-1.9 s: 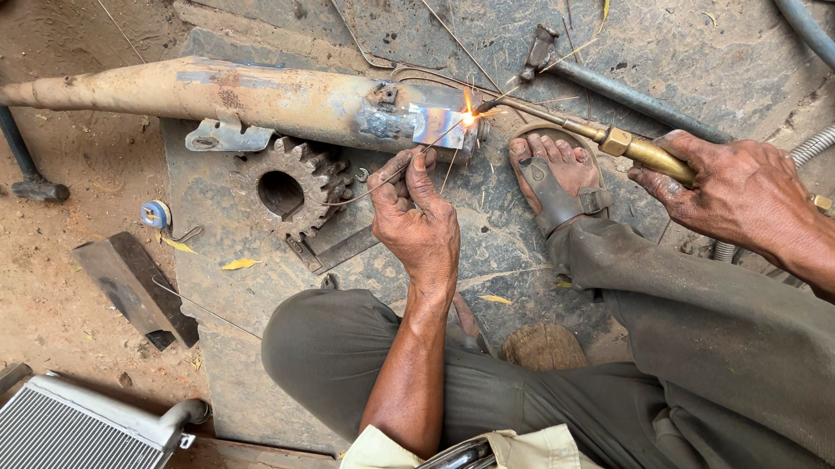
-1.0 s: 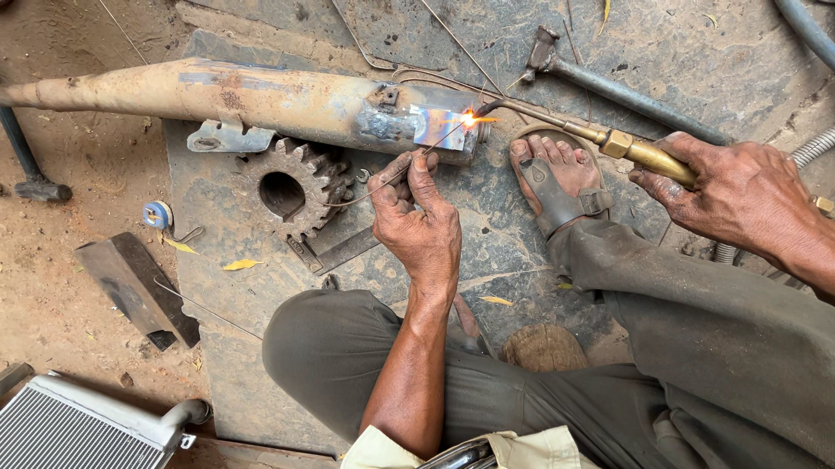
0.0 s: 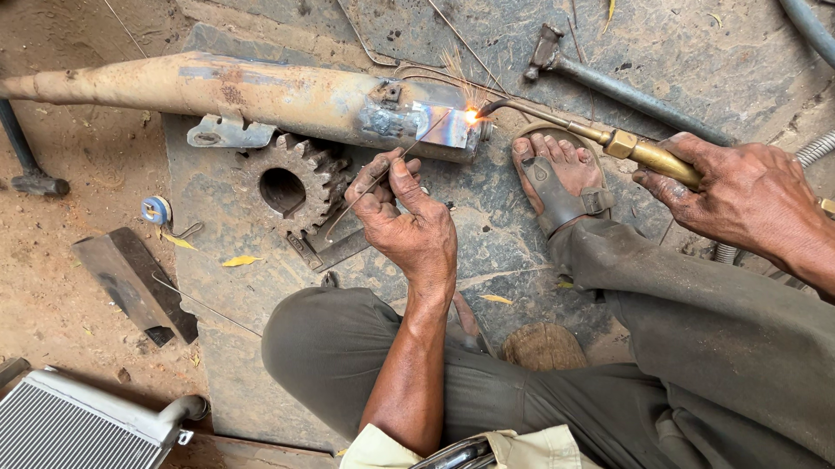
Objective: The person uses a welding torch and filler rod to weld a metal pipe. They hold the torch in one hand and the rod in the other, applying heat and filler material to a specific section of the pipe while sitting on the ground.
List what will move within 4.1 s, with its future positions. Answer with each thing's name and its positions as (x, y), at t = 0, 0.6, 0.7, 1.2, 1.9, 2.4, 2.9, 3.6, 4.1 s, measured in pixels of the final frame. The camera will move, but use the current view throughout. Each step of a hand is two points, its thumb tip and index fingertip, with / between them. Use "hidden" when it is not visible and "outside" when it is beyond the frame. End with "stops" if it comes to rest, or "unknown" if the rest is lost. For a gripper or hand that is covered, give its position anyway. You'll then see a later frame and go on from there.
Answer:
brass welding torch: (622, 143) (585, 89) (573, 102) (563, 105) (557, 103) (559, 101) stops
thin bent filler rod: (385, 171) (339, 182) (341, 183) (337, 189) stops
left hand: (402, 169)/(388, 160) (344, 187)/(332, 186) (342, 189)/(334, 190) (343, 189)/(333, 187) (343, 187)/(336, 186) (333, 189)/(336, 189) (333, 192)/(316, 183) (331, 190)/(325, 181) (334, 189)/(310, 178)
right hand: (649, 189)/(666, 162) (627, 151)/(664, 127) (617, 156)/(659, 132) (599, 155)/(628, 123) (587, 148)/(611, 115) (587, 146)/(615, 117) (592, 145)/(617, 115) (595, 144)/(617, 114) (593, 143)/(616, 108)

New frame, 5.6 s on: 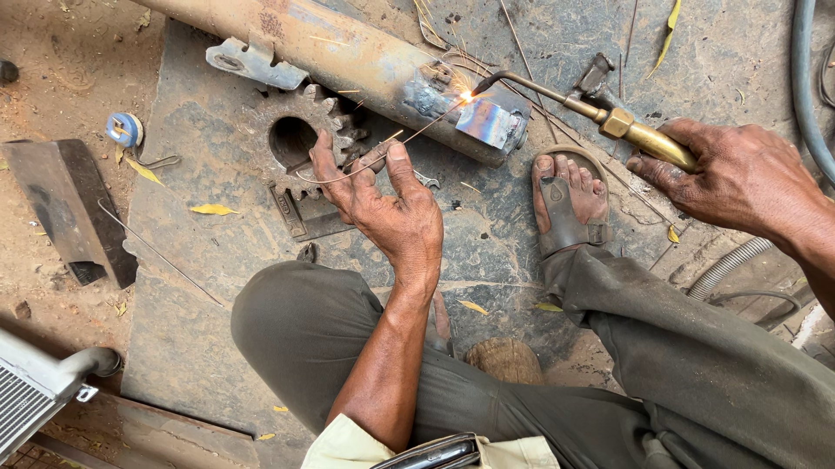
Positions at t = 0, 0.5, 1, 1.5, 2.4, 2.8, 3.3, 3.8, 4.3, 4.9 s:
left hand: (397, 146)/(374, 142) (398, 147)/(377, 150) (397, 147)/(393, 156) (397, 146)/(391, 158) (400, 147)/(395, 155) (396, 147)/(392, 162) (398, 146)/(388, 157) (402, 148)/(396, 154) stops

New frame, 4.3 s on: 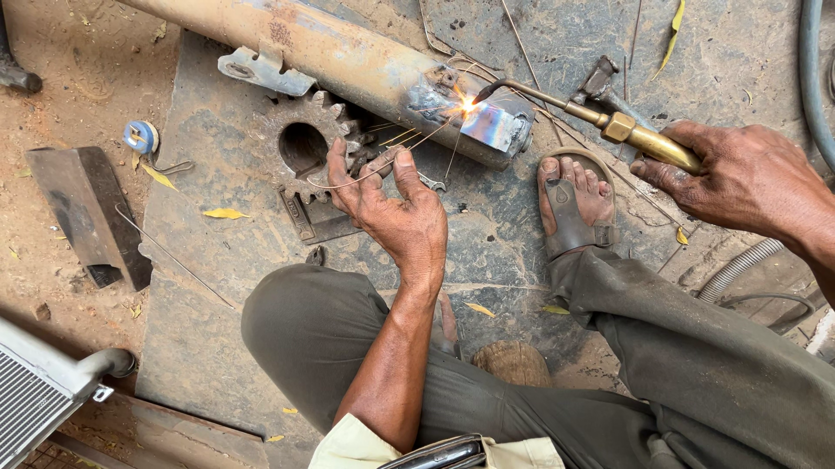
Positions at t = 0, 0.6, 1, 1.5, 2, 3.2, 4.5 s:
brass welding torch: (618, 128) (621, 128) (619, 127) (619, 129) (620, 129) (488, 207) (508, 222)
thin bent filler rod: (393, 159) (393, 159) (392, 158) (394, 160) (389, 160) (446, 250) hidden
small hammer with gray metal handle: (620, 107) (620, 107) (620, 107) (620, 107) (620, 107) (620, 107) (580, 111)
left hand: (407, 151)/(396, 160) (406, 150)/(399, 159) (405, 148)/(398, 157) (409, 153)/(404, 160) (399, 152)/(387, 161) (462, 191)/(494, 200) (486, 211)/(515, 215)
right hand: (645, 176)/(667, 153) (650, 176)/(673, 156) (646, 177)/(670, 155) (645, 176)/(668, 154) (648, 177)/(671, 155) (591, 225)/(580, 185) (591, 144)/(574, 108)

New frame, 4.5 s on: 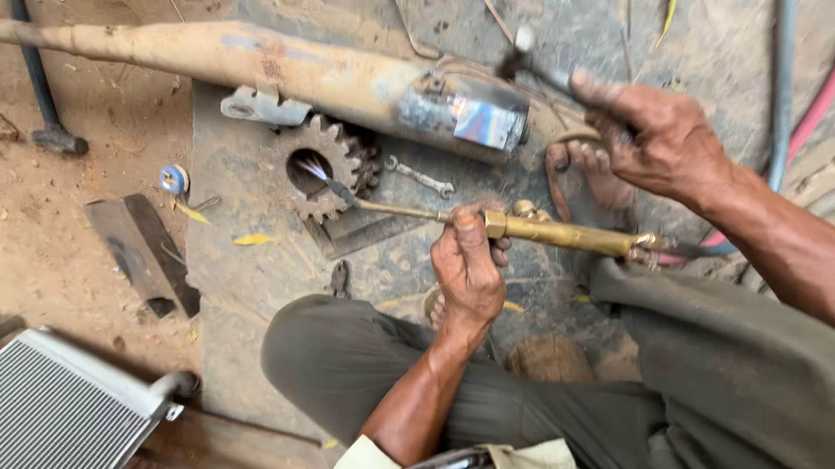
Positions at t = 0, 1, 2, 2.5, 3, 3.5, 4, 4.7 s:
brass welding torch: (494, 224) (498, 222) (567, 150) outside (684, 55) (700, 120) (718, 192) (671, 192)
rusty exhaust pipe: (307, 74) (307, 74) (307, 74) (316, 61) (309, 62) (310, 37) (327, 70) (327, 70)
small hammer with gray metal handle: (574, 89) (563, 97) (700, 61) stops
left hand: (467, 217)/(504, 214) (472, 217)/(507, 216) (538, 134)/(523, 179) outside/(17, 20) outside outside outside (423, 191)/(417, 179)
right hand: (583, 125)/(559, 91) (572, 135)/(554, 88) (579, 204)/(580, 153) (539, 168)/(550, 128) (648, 128)/(626, 115) (644, 192)/(648, 181) (712, 236)/(723, 209) (668, 240)/(689, 230)

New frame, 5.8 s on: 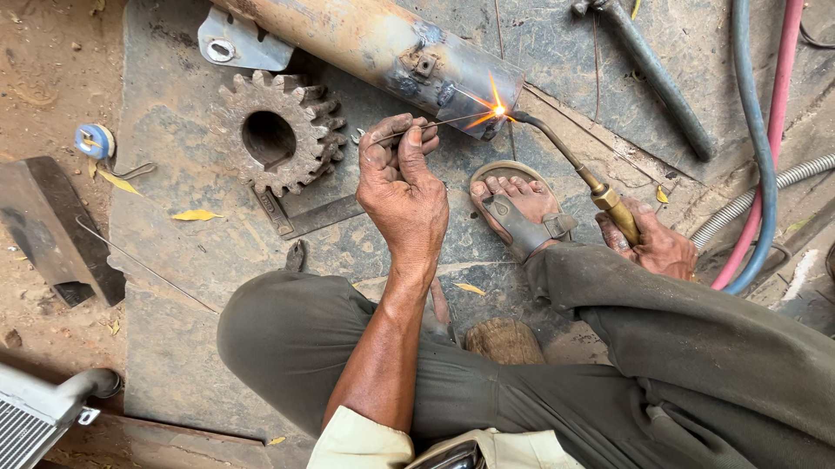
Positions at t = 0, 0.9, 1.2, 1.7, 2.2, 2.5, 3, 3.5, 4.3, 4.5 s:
left hand: (415, 135)/(410, 120) (413, 128)/(412, 118) (416, 128)/(415, 117) (418, 124)/(418, 114) stops

